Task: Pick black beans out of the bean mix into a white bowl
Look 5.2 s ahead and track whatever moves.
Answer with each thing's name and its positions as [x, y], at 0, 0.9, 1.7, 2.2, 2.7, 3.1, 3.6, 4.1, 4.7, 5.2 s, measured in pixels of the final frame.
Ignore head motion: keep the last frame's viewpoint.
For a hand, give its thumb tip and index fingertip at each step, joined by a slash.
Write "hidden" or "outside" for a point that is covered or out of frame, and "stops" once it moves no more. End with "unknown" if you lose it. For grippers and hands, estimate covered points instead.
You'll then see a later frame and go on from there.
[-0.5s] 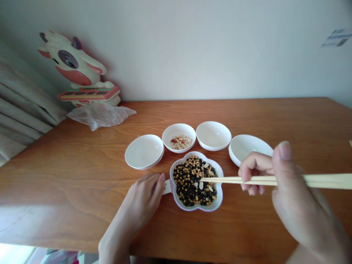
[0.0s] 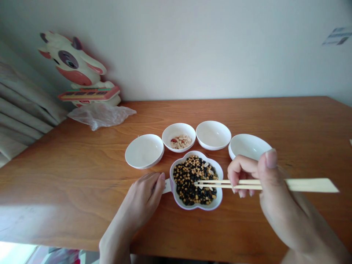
pair of wooden chopsticks: [267, 185] [260, 182] [267, 185] [257, 181] [266, 176] [256, 168] [263, 170] [278, 166] [276, 164] [262, 166]
pale peanut piece: [196, 183] [194, 183] [196, 183] [194, 183] [194, 167] [185, 133] hidden hidden hidden hidden
pale peanut piece: [207, 164] [207, 164] [207, 164] [207, 164] [207, 164] [207, 164] [207, 164] [207, 164] [205, 162] [192, 140]
right hand: [266, 155]/[239, 192] [265, 157]/[235, 191] [271, 158]/[239, 192] [255, 157]/[233, 190] [298, 145]/[242, 179] [311, 142]/[235, 159] [341, 140]/[253, 172] [314, 141]/[249, 168] [297, 135]/[248, 165] [323, 141]/[244, 160]

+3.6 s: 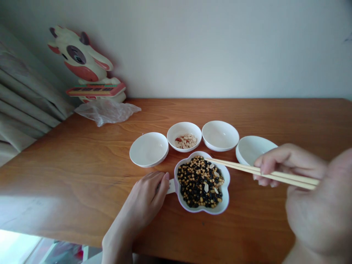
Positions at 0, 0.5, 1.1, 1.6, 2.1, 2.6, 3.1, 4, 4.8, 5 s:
pair of wooden chopsticks: [282, 177] [296, 173] [294, 171] [281, 172] [269, 166] [298, 194] [311, 196] [300, 180] [281, 172] [273, 171]
pale peanut piece: [212, 166] [212, 166] [213, 164] [199, 140] hidden hidden hidden hidden hidden hidden
pale peanut piece: hidden hidden hidden hidden [217, 174] [217, 174] [221, 175] hidden [202, 165] [202, 165]
right hand: outside/[268, 179] [344, 148]/[260, 173] [322, 140]/[260, 170] outside/[258, 165] [338, 138]/[245, 156] [329, 176]/[271, 191] [301, 165]/[263, 188] outside/[275, 173] [324, 140]/[249, 172] [298, 143]/[240, 172]

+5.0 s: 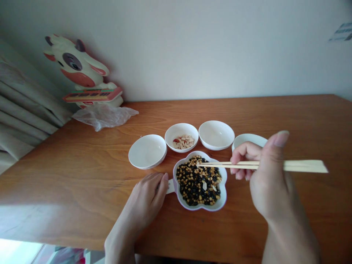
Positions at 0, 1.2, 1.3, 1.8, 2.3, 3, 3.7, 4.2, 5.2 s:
pair of wooden chopsticks: [263, 166] [262, 173] [263, 177] [248, 176] [269, 174] [271, 171] [283, 180] [291, 187] [259, 161]
pale peanut piece: [214, 188] [214, 188] [214, 188] [214, 188] [214, 188] [214, 188] [214, 188] [215, 188] [188, 141]
right hand: [283, 138]/[234, 168] [261, 149]/[236, 172] [251, 156]/[235, 174] [230, 158]/[226, 175] [266, 144]/[235, 170] [337, 151]/[243, 157] unknown

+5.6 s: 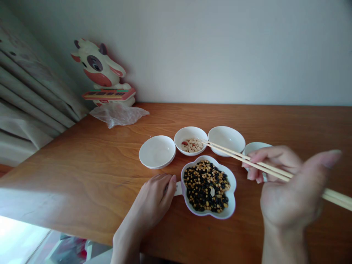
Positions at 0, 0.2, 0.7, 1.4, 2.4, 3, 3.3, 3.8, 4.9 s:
pair of wooden chopsticks: [281, 174] [284, 178] [289, 185] [296, 195] [292, 197] [290, 193] [288, 192] [291, 183] [297, 182]
large pale peanut half: [213, 192] [213, 192] [213, 192] [212, 188] [209, 184] [207, 181] [208, 182] [210, 163] hidden
right hand: [339, 151]/[254, 164] outside/[263, 175] unknown

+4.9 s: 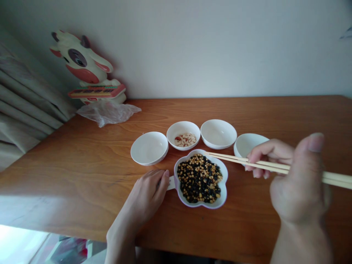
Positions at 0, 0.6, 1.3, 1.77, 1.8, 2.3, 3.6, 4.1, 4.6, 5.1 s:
pair of wooden chopsticks: [281, 168] [280, 170] [297, 187] [277, 219] [279, 220] hidden [280, 225] [281, 224] [277, 221] [277, 222]
left hand: [170, 174]/[169, 187] [170, 173]/[168, 186] [164, 180]/[164, 178] [167, 180]/[167, 185] [166, 180]/[167, 184] [159, 178]/[164, 172] [165, 193]/[172, 181] [166, 190]/[172, 167] [167, 191]/[174, 169] [171, 189]/[177, 167]
right hand: [319, 137]/[252, 165] [291, 140]/[247, 173] [341, 169]/[268, 183] [314, 211]/[282, 220] [310, 211]/[278, 216] unknown

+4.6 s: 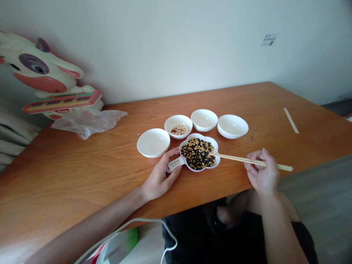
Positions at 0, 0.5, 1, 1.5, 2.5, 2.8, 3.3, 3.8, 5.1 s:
left hand: [181, 167]/[182, 151] [184, 165]/[184, 149] [184, 162]/[185, 149] [179, 162]/[183, 151] [178, 178]/[182, 159] [176, 176]/[181, 158] [175, 173]/[179, 161] [178, 169]/[180, 161] [188, 155]/[190, 154]
right hand: [264, 151]/[256, 161] [263, 151]/[256, 161] [262, 151]/[254, 161] [267, 153]/[255, 163] [269, 156]/[253, 161] [273, 156]/[255, 161] [261, 154]/[252, 162] [266, 152]/[255, 158] [262, 151]/[254, 160]

